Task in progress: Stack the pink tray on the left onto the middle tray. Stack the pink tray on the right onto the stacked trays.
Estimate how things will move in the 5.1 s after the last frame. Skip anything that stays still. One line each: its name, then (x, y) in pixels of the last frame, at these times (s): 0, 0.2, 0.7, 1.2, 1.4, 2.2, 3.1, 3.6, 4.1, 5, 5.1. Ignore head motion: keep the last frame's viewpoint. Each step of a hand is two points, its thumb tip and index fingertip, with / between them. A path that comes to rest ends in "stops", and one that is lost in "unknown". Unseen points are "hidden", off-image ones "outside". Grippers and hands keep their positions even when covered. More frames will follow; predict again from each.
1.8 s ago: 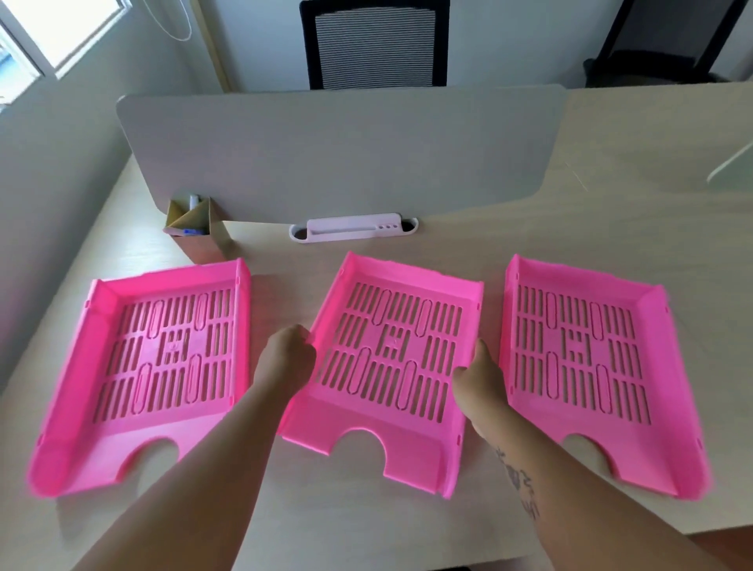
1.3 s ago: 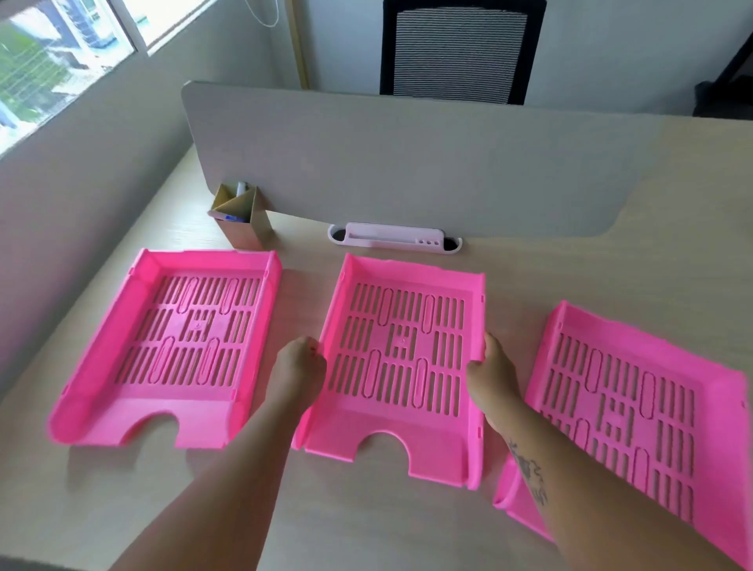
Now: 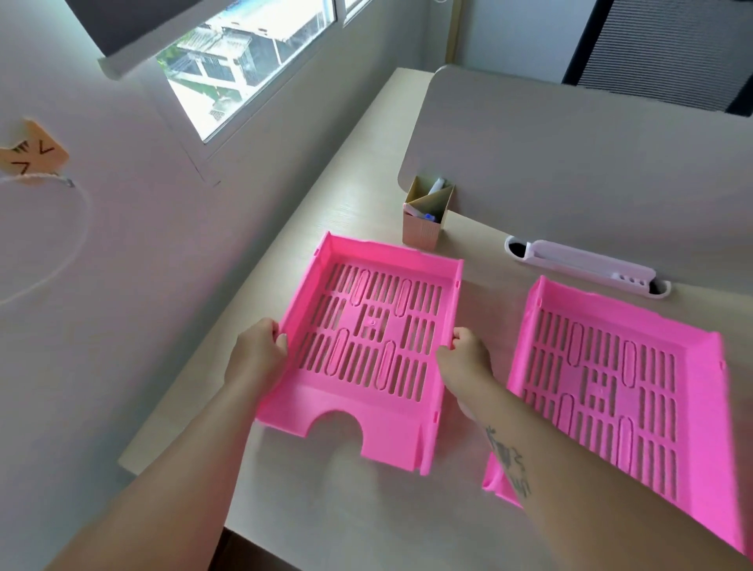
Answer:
pink plastic letter tray: (367, 338) (384, 333) (597, 387) (623, 403) (629, 404) (624, 397) (609, 382) stops
pink plastic letter tray: outside outside outside outside outside outside outside outside outside (581, 337) (580, 337)
left hand: (278, 332)/(278, 338) (288, 325)/(288, 330) (489, 361)/(485, 377) (531, 380)/(527, 388) (539, 382)/(537, 395) (537, 399)/(543, 435) outside outside outside (532, 337)/(513, 364) (531, 338)/(517, 367)
right hand: (450, 354)/(439, 346) (472, 352)/(466, 345) (728, 422)/(722, 422) outside/(735, 416) outside/(752, 415) outside/(725, 452) outside outside outside outside outside

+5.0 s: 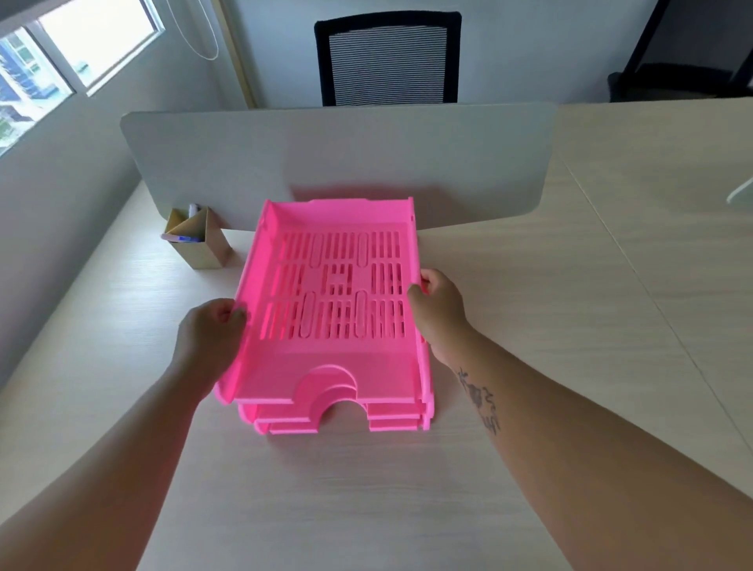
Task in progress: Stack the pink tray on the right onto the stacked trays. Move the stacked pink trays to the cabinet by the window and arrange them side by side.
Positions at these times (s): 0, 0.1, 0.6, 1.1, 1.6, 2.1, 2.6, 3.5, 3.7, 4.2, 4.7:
pink plastic letter tray: (344, 344) (344, 344) (344, 344) (344, 344) (344, 344) (342, 344) (343, 345) outside hidden hidden hidden
left hand: (239, 303)/(241, 331) (238, 305)/(242, 332) (246, 306)/(255, 325) (249, 305)/(261, 326) (247, 313)/(259, 322) (264, 386)/(275, 377) (245, 361)/(273, 362) unknown
right hand: (418, 288)/(404, 282) (416, 289)/(403, 281) (428, 285)/(418, 280) (419, 283)/(411, 280) (418, 290)/(410, 285) (412, 351)/(413, 346) (403, 355)/(408, 346) unknown

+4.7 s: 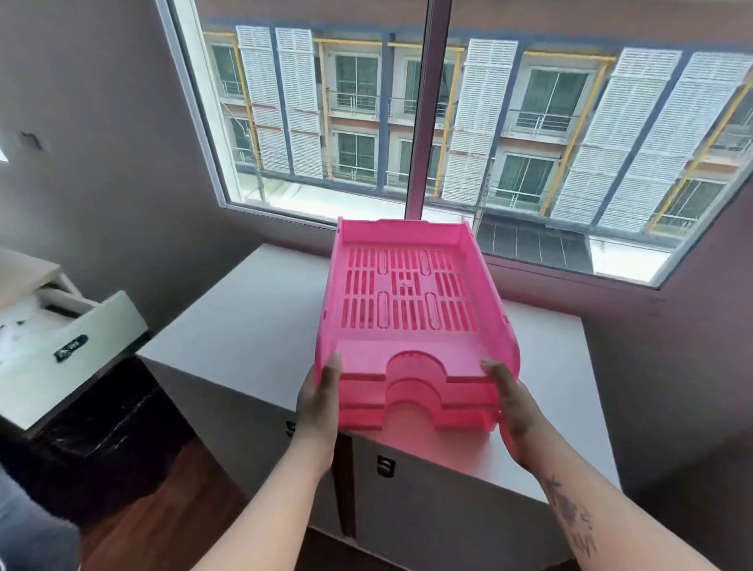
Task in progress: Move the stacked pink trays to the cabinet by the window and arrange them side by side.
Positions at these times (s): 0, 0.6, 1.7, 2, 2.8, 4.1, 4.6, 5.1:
pink plastic letter tray: (407, 327) (406, 324) (406, 324) (406, 324) (405, 324) (505, 318) (532, 364) (525, 364)
pink plastic letter tray: (407, 351) (405, 350) (405, 350) (405, 350) (405, 350) (405, 350) (405, 350) (390, 326)
pink plastic letter tray: (406, 297) (397, 285) (271, 294) (275, 292) stops
left hand: (335, 348)/(341, 341) (308, 296)/(331, 289) (189, 289)/(203, 282) (200, 279)/(200, 274) (341, 317)/(342, 317) (434, 291)/(428, 291) (457, 333)/(457, 348) (428, 380)/(421, 356)
right hand: (475, 365)/(464, 370) (482, 282)/(465, 280) (305, 303)/(321, 287) (301, 294)/(317, 277) (484, 334)/(485, 335) (605, 340)/(593, 336) (637, 391)/(618, 383) (523, 405)/(534, 371)

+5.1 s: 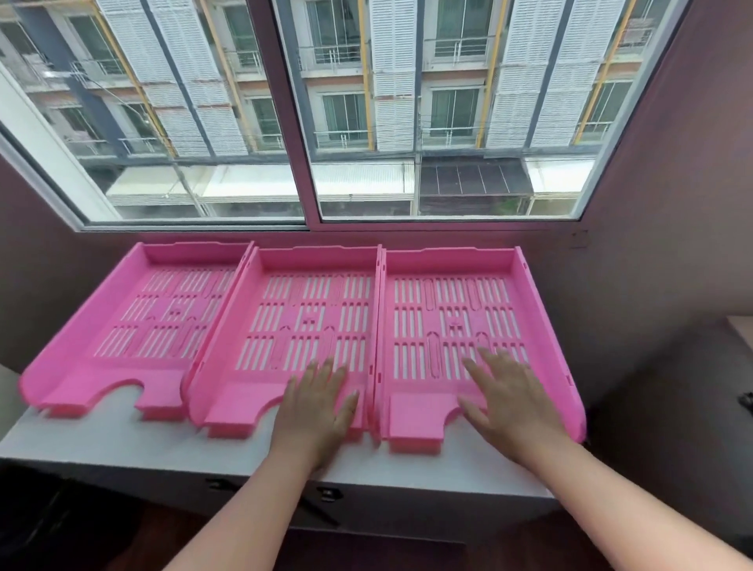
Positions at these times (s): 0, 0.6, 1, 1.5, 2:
pink plastic letter tray: (459, 337) (448, 323) stops
pink plastic letter tray: (306, 333) (299, 320) (292, 323) (287, 320) (281, 325)
left hand: (354, 390)/(346, 360) (341, 376)/(340, 348) (247, 352)/(228, 322) (214, 334)/(208, 322) (204, 358)/(192, 331)
right hand: (459, 393)/(466, 348) (426, 383)/(435, 347) (349, 351)/(376, 314) (363, 359)/(373, 316) (356, 377)/(375, 335)

